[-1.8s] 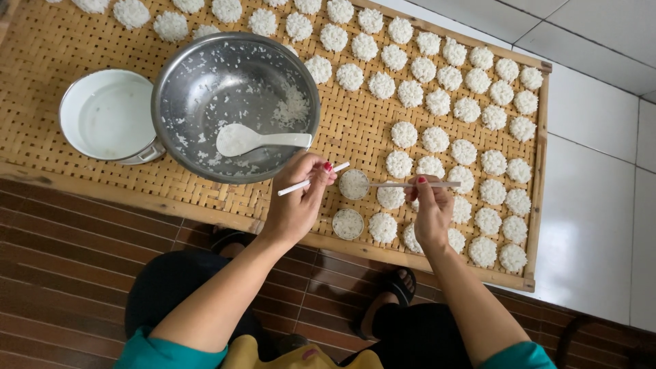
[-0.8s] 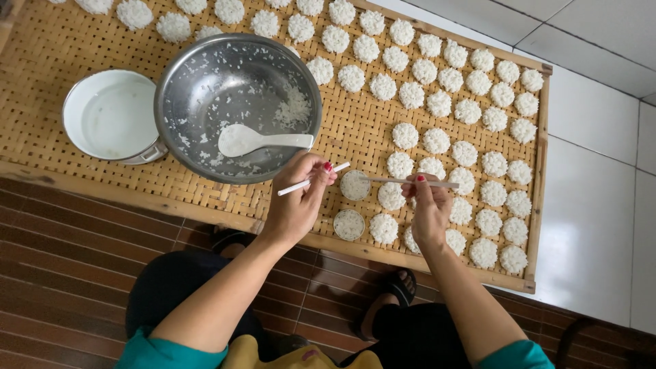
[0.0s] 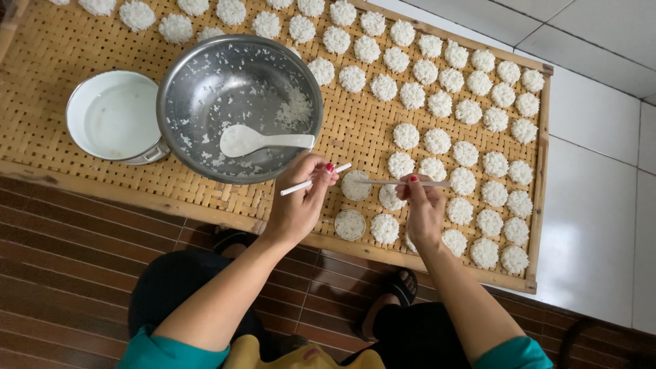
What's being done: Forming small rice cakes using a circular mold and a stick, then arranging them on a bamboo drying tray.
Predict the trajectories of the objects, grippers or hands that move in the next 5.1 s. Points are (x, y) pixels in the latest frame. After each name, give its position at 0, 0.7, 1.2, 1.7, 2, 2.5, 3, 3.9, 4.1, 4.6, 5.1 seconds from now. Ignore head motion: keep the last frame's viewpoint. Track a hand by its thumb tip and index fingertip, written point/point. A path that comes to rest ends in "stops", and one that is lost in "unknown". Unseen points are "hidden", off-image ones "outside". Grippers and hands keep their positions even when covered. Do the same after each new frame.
white chopstick: (402, 182) (402, 179) (416, 181) (421, 182) (422, 184) (414, 190) (415, 187) (400, 185) (397, 185) (398, 182) (395, 180)
right hand: (414, 178)/(404, 180) (415, 173)/(403, 175) (431, 175)/(420, 176) (434, 175)/(421, 178) (436, 178)/(424, 181) (427, 180)/(416, 186) (426, 179)/(415, 184) (412, 178)/(400, 181) (408, 179)/(396, 182) (412, 176)/(400, 179) (404, 174)/(392, 176)

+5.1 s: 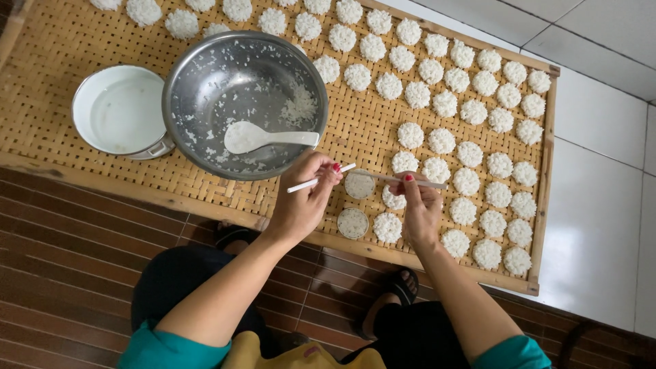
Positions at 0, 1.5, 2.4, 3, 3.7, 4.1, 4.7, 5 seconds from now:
white chopstick: (399, 179) (400, 181) (420, 183) (416, 183) (413, 188) (410, 190) (401, 189) (403, 189)
right hand: (408, 173)/(396, 175) (410, 176)/(399, 179) (433, 176)/(421, 178) (427, 177)/(415, 181) (421, 181)/(411, 187) (419, 181)/(408, 187) (413, 182)/(401, 187) (414, 182)/(402, 186)

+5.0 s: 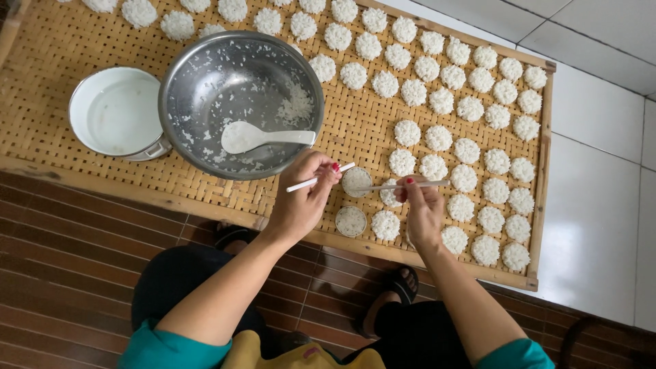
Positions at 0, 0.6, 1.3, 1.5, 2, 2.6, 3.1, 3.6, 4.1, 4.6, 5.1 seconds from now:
white chopstick: (321, 177) (322, 178) (319, 177) (320, 177) (315, 176) (307, 189) (261, 152) stops
white chopstick: (401, 187) (415, 183) (418, 179) (415, 178) (399, 200) (344, 222) (303, 166) stops
left hand: (334, 167)/(336, 168) (336, 167)/(338, 169) (333, 166)/(336, 170) (335, 166)/(336, 169) (337, 164)/(345, 175) (322, 171)/(333, 189) (262, 125)/(282, 140) stops
right hand: (411, 179)/(399, 183) (424, 176)/(415, 180) (432, 171)/(420, 173) (428, 172)/(416, 173) (402, 210)/(383, 201) (352, 235)/(347, 229) (355, 234)/(351, 203) (345, 233)/(351, 198) (351, 235)/(350, 207) (354, 235)/(352, 205) (356, 235)/(354, 199)

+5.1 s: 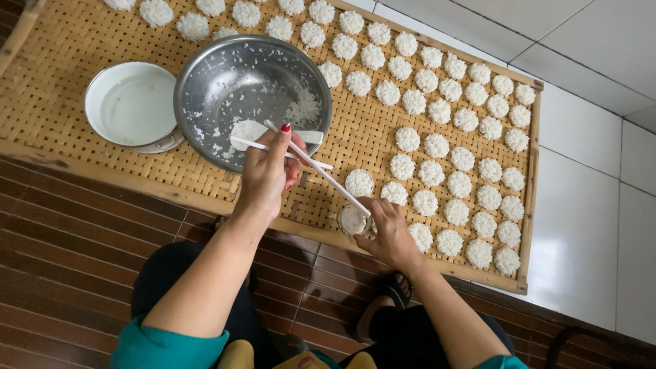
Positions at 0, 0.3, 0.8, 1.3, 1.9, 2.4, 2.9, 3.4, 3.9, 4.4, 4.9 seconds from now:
white chopstick: (282, 153) (278, 150) (255, 137) (255, 133) (145, 106) (152, 119) (188, 165) (183, 126) (189, 127) stops
white chopstick: (318, 168) (315, 165) (299, 148) (298, 140) (184, 84) (159, 118) (192, 168) (188, 130) (193, 130) stops
small ring mold: (355, 219) (384, 202) (371, 157) (367, 161) stops
white rice paddle: (257, 135) (257, 135) (257, 135) (257, 135) (235, 142) (274, 96) (279, 116) (258, 112) (288, 139) (251, 159) (246, 164)
steel mixing bowl: (253, 105) (253, 105) (253, 105) (253, 105) (253, 105) (247, 117) (256, 118) (258, 118) (264, 118) stops
left hand: (284, 130)/(302, 145) (282, 127)/(299, 142) (251, 113)/(271, 126) (246, 108)/(267, 120) (113, 80)/(153, 82) (157, 119)/(162, 127) (192, 147)/(190, 149) (187, 136)/(183, 138) (192, 133)/(189, 137) (201, 133)/(196, 137) (202, 134)/(196, 136)
right hand: (359, 238)/(359, 203) (371, 210)/(379, 178) (370, 170)/(369, 130) (367, 171)/(363, 134) (269, 159)/(271, 144) (344, 104)/(325, 101) (323, 129)/(324, 125) (314, 120)/(304, 118) (336, 147)/(323, 143) (300, 172)/(282, 159) (293, 178)/(278, 164)

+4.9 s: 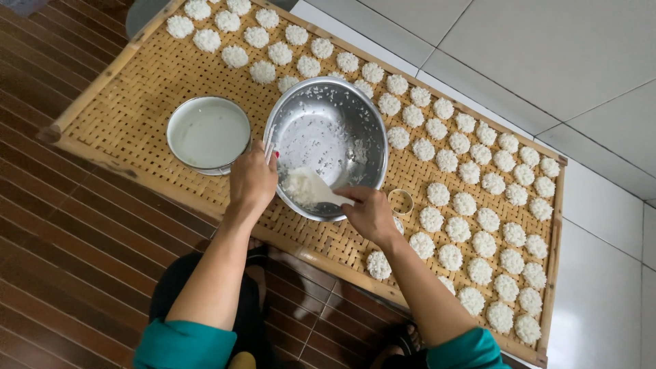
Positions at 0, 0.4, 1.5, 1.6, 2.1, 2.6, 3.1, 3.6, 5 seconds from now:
white chopstick: (266, 150) (263, 146) (259, 142) (259, 141) (256, 138) (254, 138) (252, 142) (331, 169) (394, 202)
white chopstick: (270, 153) (266, 149) (262, 145) (261, 145) (258, 145) (257, 142) (255, 149) (324, 187) (455, 211)
white rice paddle: (318, 191) (321, 195) (435, 203) (437, 201) (433, 197) (434, 181) (312, 172) (357, 174) (357, 174)
left hand: (274, 157)/(267, 158) (268, 156)/(263, 158) (264, 163)/(247, 167) (264, 162)/(247, 166) (263, 161)/(244, 161) (262, 159)/(248, 166) (266, 125)/(261, 145) (342, 141)/(354, 150) (402, 198)/(402, 195)
right hand: (345, 209)/(333, 194) (347, 216)/(338, 201) (446, 232)/(445, 217) (450, 229)/(447, 213) (454, 228)/(442, 214) (442, 219)/(444, 200) (330, 194)/(322, 184) (365, 187)/(363, 170) (479, 216)/(466, 214)

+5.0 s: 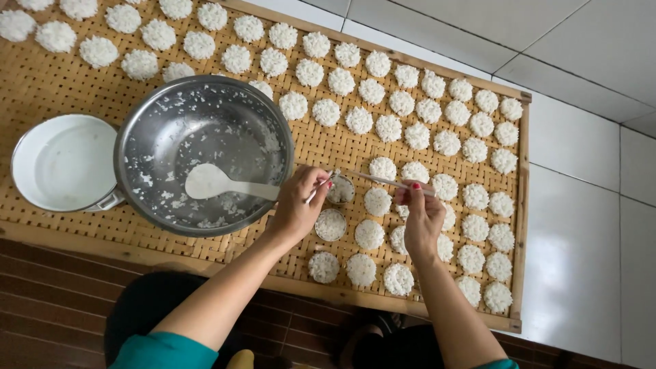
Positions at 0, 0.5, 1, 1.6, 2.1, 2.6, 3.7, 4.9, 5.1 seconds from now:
white chopstick: (320, 188) (315, 190) (317, 188) (316, 193) (314, 194) (306, 195) stops
white chopstick: (390, 182) (388, 190) (388, 187) (390, 190) (384, 194) (383, 194) (375, 196) (386, 199) (387, 203)
left hand: (328, 181)/(327, 178) (321, 184)/(325, 180) (325, 182)/(324, 179) (322, 189)/(325, 184) (321, 187)/(324, 182) (316, 191)/(317, 185) stops
right hand: (415, 183)/(402, 183) (418, 188)/(403, 187) (416, 191)/(402, 189) (423, 192)/(408, 189) (411, 196)/(396, 194) (414, 193)/(399, 193) (405, 196)/(391, 195) (418, 194)/(406, 194) (417, 196)/(407, 196)

